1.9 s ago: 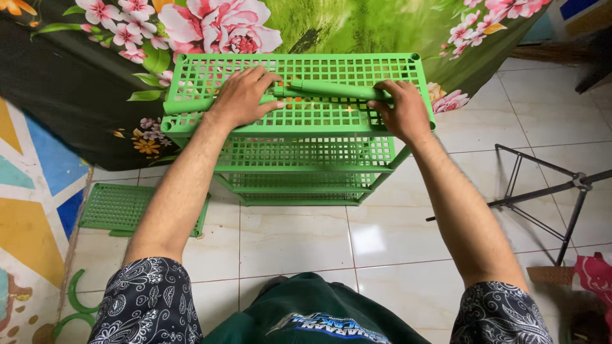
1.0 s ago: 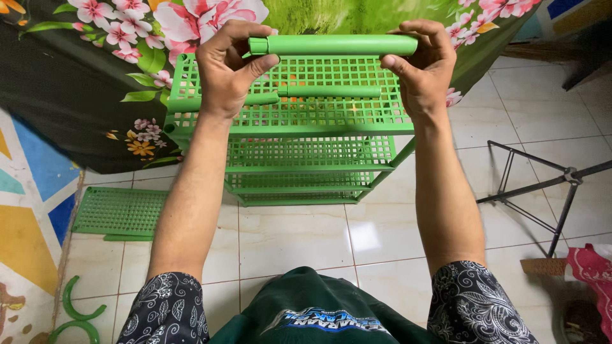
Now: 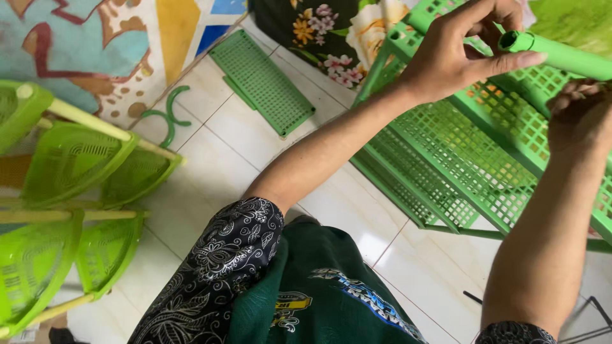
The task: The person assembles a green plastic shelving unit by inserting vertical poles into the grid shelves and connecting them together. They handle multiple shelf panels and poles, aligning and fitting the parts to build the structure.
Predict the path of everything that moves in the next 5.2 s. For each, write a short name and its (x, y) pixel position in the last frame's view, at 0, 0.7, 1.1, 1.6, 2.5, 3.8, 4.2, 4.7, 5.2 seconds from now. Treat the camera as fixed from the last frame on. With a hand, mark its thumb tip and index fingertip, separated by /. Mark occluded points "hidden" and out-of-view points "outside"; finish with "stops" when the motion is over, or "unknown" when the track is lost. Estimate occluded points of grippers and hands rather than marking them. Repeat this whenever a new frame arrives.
green plastic pole: (569, 57) (532, 28) (600, 95) outside outside outside outside outside outside
green plastic pole: (534, 94) (534, 94) (534, 94) (534, 94) (534, 94) (534, 94) (534, 94) (569, 134) (558, 123)
left hand: (527, 59)/(518, 31) (459, 6)/outside (598, 112)/outside (604, 162)/outside outside (607, 243)/outside (609, 240)/outside (549, 147)/(578, 115) (526, 113)/(539, 96)
right hand: outside/(592, 90) (575, 78)/(603, 55) (585, 108)/(611, 76) outside outside outside outside outside (602, 210)/outside

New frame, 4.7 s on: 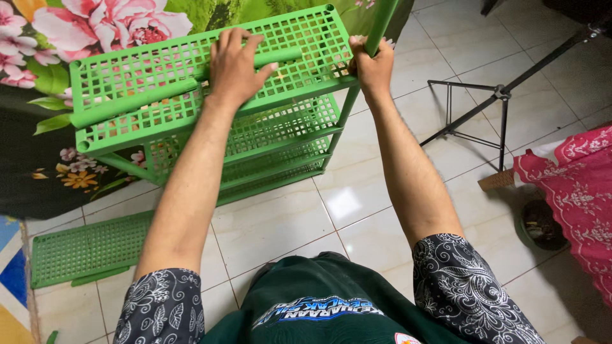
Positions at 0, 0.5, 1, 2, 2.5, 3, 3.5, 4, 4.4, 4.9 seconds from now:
green plastic pole: (381, 21) (376, 21) (376, 21) (345, 48) (357, 40) (410, 35) (394, 63) stops
green plastic pole: (256, 60) (249, 60) (72, 85) (68, 67) (66, 60) (124, 99) (177, 101) (220, 64) (218, 57) (199, 38)
green plastic shelving unit: (229, 115) (229, 115) (233, 106) (226, 93) (234, 101) (249, 111) (243, 119) stops
left hand: (276, 70)/(261, 41) (242, 68)/(234, 53) (107, 116)/(64, 105) (60, 64)/(50, 72) (78, 90)/(55, 83) (104, 109)/(95, 104) (138, 100)/(133, 84) (196, 99)/(175, 68) (189, 79)/(169, 61) (126, 55)/(132, 64)
right hand: (353, 36)/(359, 46) (329, 71)/(356, 50) (371, 77)/(372, 65) (336, 62)/(328, 69) (344, 77)/(339, 79) (366, 105)/(378, 97) (244, 112)/(252, 73) (274, 46)/(271, 33) (277, 40)/(268, 30) (274, 16)/(269, 11)

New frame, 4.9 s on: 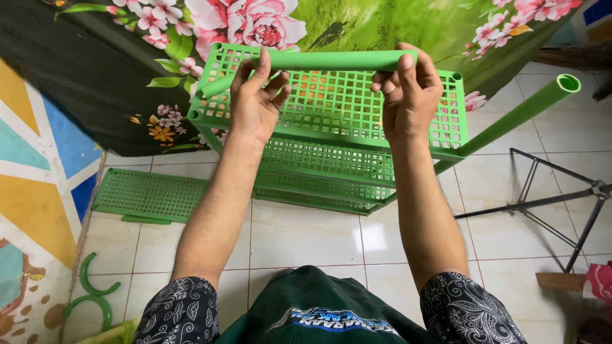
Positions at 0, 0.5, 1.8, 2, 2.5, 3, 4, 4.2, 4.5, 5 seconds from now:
green plastic pole: (335, 61) (239, 55) (179, 62) (171, 67) (157, 69) (151, 62) (155, 62) (161, 68) stops
green plastic pole: (225, 84) (225, 84) (225, 84) (225, 84) (225, 84) (225, 84) (225, 84) (225, 84) (245, 67) (337, 47)
left hand: (263, 56)/(262, 64) (192, 89)/(193, 78) (191, 111)/(191, 104) (195, 113)/(194, 101) (195, 110)/(195, 102) (219, 126)/(205, 103) (216, 125)/(196, 103) (213, 133)/(180, 111) (231, 125)/(222, 112) (297, 41)/(291, 19)
right hand: (410, 57)/(402, 48) (298, 6)/(297, 10) (166, 32)/(176, 24) (147, 43)/(159, 31) (122, 48)/(133, 52) (114, 21)/(130, 35) (141, 68)/(152, 67) (203, 77)/(203, 57) (287, 71)/(283, 53) (368, 70)/(375, 46)

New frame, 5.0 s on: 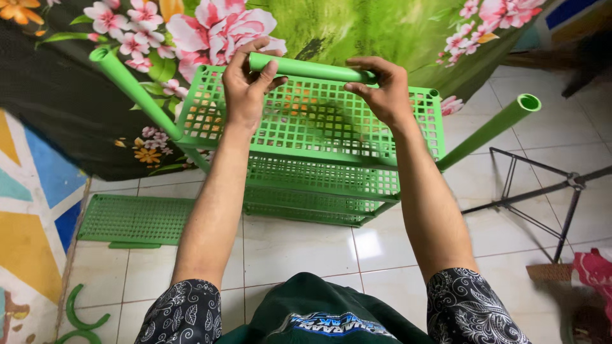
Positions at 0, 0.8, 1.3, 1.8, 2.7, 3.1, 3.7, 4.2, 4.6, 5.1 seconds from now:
green plastic pole: (312, 70) (341, 74) (328, 100) (331, 99) (464, 54) (503, 40) (493, 22) (488, 22) stops
left hand: (274, 64)/(266, 42) (289, 40)/(272, 9) (317, 40)/(307, 48) (324, 33)/(319, 29) unknown
right hand: (346, 87)/(351, 63) (357, 115)/(356, 105) (343, 113)/(330, 134) (322, 109)/(318, 121) unknown

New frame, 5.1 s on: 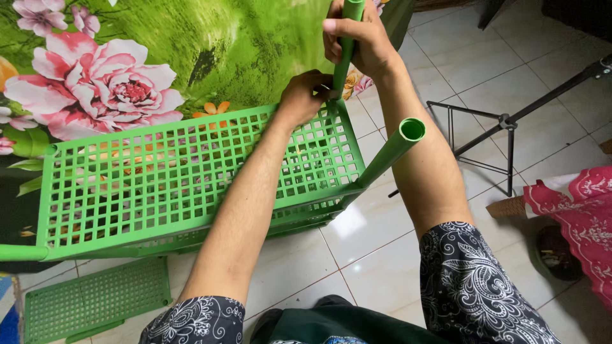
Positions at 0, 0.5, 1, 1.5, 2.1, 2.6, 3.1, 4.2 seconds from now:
green plastic pole: (346, 46) (345, 42) (352, 48) (353, 46) (363, 36) (355, 33) (361, 33) (356, 36)
green plastic shelving unit: (203, 191) (203, 191) (203, 191) (203, 191) (203, 191) (200, 185) (206, 185) (196, 201)
left hand: (333, 95)/(334, 86) (334, 96)/(333, 85) (332, 107)/(332, 96) (333, 107)/(332, 96) (280, 151)/(263, 113) (57, 245)/(30, 234) (72, 240)/(42, 229) (335, 115)/(327, 87)
right hand: (326, 25)/(335, 30) (330, 9)/(345, 31) (342, 5)/(346, 35) (334, 20)/(353, 48) (328, 59)/(348, 71) (336, 12)/(359, 32) (332, 26)/(351, 43) (332, 35)/(344, 57)

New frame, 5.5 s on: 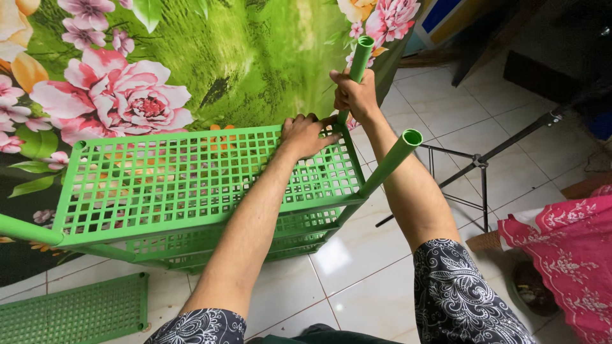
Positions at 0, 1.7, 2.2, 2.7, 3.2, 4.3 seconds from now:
green plastic pole: (356, 76) (260, 34) (179, 132) (169, 102) (92, 63) (52, 62)
left hand: (338, 138)/(335, 119) (238, 94)/(213, 27) (138, 171)/(110, 149) (119, 194)/(93, 167) (22, 146)/(23, 134) (98, 117)/(98, 104)

